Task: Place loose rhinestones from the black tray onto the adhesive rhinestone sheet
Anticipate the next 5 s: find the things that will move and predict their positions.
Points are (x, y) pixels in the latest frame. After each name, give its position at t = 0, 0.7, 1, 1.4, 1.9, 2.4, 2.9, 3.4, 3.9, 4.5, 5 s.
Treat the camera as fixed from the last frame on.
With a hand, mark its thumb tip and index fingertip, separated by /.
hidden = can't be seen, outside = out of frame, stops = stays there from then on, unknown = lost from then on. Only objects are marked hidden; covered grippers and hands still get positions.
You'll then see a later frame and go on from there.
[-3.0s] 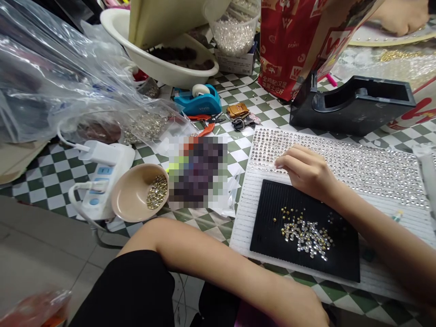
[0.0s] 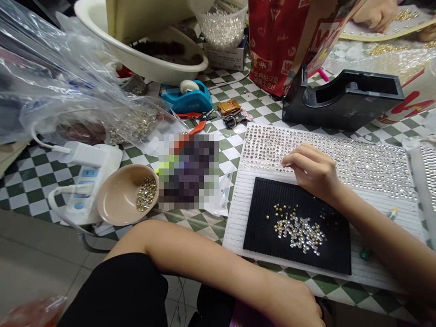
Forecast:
right hand: (294, 158)/(285, 170) (296, 158)/(287, 169) (300, 158)/(292, 171) (300, 158)/(293, 170) (303, 159)/(294, 171) (306, 159)/(299, 168) (303, 160)/(296, 170) (306, 162)/(299, 172) (308, 161)/(300, 172) (313, 161)/(305, 171) (314, 162)/(305, 172)

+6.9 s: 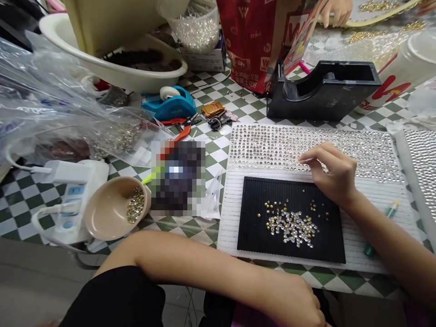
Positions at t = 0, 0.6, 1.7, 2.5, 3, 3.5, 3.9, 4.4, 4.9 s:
black smartphone: (178, 178) (178, 178) (178, 178) (180, 175) (180, 174) (181, 174) (183, 172) (184, 168) (187, 164)
left hand: outside outside outside (187, 198)/(181, 177) (188, 194)/(182, 172) (189, 191)/(186, 169) (199, 183)/(172, 157) (199, 176)/(166, 146) (203, 172)/(166, 138)

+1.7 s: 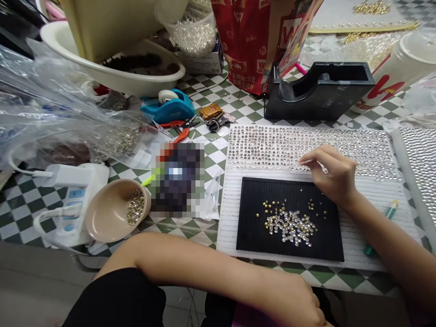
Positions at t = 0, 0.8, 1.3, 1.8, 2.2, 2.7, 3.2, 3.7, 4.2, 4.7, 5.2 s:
black smartphone: (177, 180) (178, 177) (178, 176) (180, 176) (181, 174) (183, 170) (186, 165) (187, 166) (187, 166) (185, 169) (182, 176)
left hand: outside (186, 199)/(180, 178) (187, 195)/(180, 174) (188, 193)/(185, 171) (197, 184)/(171, 159) (197, 178)/(164, 148) (202, 173)/(164, 140) (202, 173)/(168, 141) (202, 173)/(169, 141) (210, 176)/(178, 147) outside

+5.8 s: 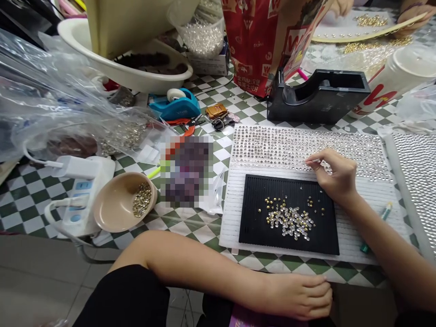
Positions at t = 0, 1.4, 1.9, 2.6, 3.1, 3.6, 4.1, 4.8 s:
left hand: (314, 312)/(328, 305) (299, 307)/(321, 307) (296, 304)/(318, 304) (296, 300)/(291, 295) (294, 300)/(290, 298) (295, 301)/(292, 294) (291, 297)/(292, 292) (289, 297)/(289, 299)
right hand: (310, 160)/(308, 167) (315, 160)/(310, 167) (322, 158)/(314, 168) (322, 159)/(309, 167) (326, 158)/(315, 168) (326, 159)/(317, 167) (331, 158)/(319, 166) (334, 159)/(320, 167)

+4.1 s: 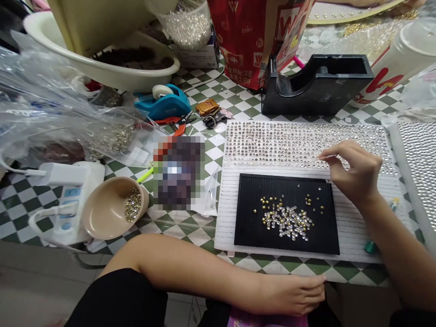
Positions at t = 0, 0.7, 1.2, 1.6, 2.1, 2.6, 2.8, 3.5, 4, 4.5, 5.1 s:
thin toothpick: hidden (324, 159) (327, 158) (327, 159) (337, 156) (334, 156) (336, 156) (338, 157) (343, 157) (344, 158) (350, 157)
left hand: (290, 297)/(292, 290) (289, 296)/(289, 298) (281, 275)/(273, 287) (279, 271)/(269, 278) (297, 303)/(300, 286) (301, 304)/(313, 294) (298, 301)/(304, 290) (296, 304)/(288, 270) (291, 290)/(286, 265) (294, 294)/(282, 270) (289, 283)/(277, 278)
right hand: (330, 153)/(317, 162) (333, 154)/(318, 163) (334, 154)/(321, 163) (333, 154)/(322, 164) (338, 156)/(322, 156) (334, 159)/(318, 157) (338, 157)/(322, 157) (338, 158)/(323, 157) (344, 158)/(329, 156) (345, 158)/(328, 156) (349, 159)/(336, 153)

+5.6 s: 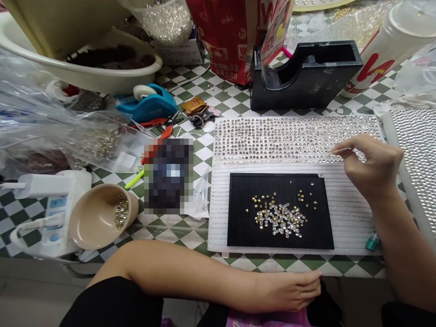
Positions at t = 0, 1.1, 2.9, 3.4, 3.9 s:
left hand: (292, 293)/(284, 259) (306, 311)/(336, 294) unknown
right hand: (342, 152)/(324, 149) (353, 147)/(333, 154) (355, 147)/(344, 152) stops

